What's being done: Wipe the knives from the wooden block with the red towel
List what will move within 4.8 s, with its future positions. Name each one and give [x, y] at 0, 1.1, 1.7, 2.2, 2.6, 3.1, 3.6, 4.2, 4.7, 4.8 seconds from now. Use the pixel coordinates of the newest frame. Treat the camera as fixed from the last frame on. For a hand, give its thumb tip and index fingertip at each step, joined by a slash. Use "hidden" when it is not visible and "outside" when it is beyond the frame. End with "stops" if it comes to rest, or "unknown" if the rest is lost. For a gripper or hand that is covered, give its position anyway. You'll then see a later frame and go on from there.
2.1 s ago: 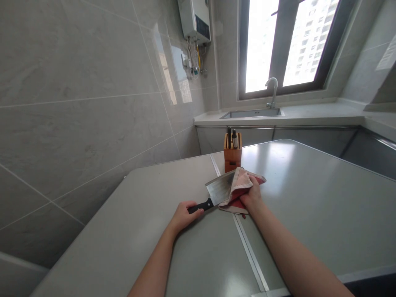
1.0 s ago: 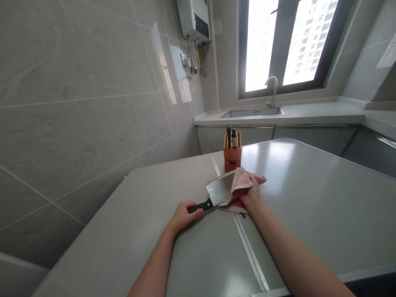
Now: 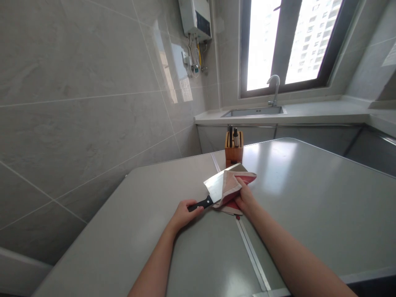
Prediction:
steel cleaver with black handle: [217, 187] [218, 187] [217, 187] [214, 183] [215, 184] [213, 179] [214, 181] [212, 173] [217, 174] [225, 178]
red and pink towel: [233, 190] [233, 190] [233, 190] [227, 191] [230, 191] [228, 189] [228, 190] [221, 192] [216, 202] [217, 204]
left hand: [203, 207]/[199, 213] [203, 207]/[198, 213] [203, 207]/[198, 213] [200, 203]/[197, 210] [200, 204]/[197, 210] [200, 205]/[197, 207] [201, 204]/[199, 207] [198, 201]/[197, 202] [200, 203]/[200, 203] [202, 206]/[203, 206]
right hand: [234, 177]/[232, 177] [234, 177]/[232, 177] [234, 176]/[231, 177] [228, 180]/[227, 178] [232, 178]/[230, 178] [226, 182]/[226, 179] [228, 180]/[229, 176] [220, 188]/[220, 185] [213, 199]/[212, 194] [214, 199]/[211, 192]

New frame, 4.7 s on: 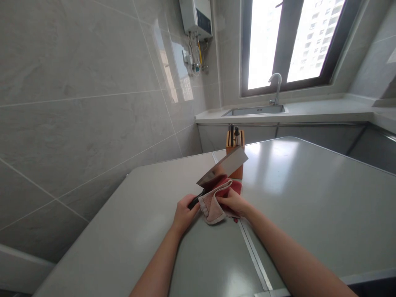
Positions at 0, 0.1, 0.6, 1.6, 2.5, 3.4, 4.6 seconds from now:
steel cleaver with black handle: [218, 173] [226, 178] [231, 188] [225, 179] [228, 182] [228, 182] [230, 185]

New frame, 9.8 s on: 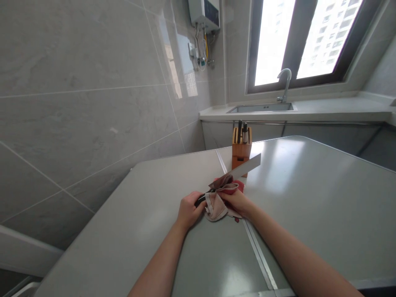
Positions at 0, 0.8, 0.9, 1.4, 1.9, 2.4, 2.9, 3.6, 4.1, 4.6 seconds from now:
right hand: [219, 192]/[215, 186] [218, 193]/[217, 189] [218, 195]/[216, 191] [215, 200]/[212, 192] [216, 198]/[213, 190] [218, 195]/[214, 191] stops

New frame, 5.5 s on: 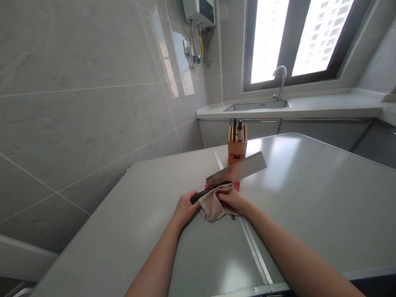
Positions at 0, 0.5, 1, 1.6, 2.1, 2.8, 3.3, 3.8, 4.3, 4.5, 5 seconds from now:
right hand: [217, 196]/[213, 194] [217, 196]/[212, 194] [215, 191]/[212, 188] [216, 189]/[213, 186] stops

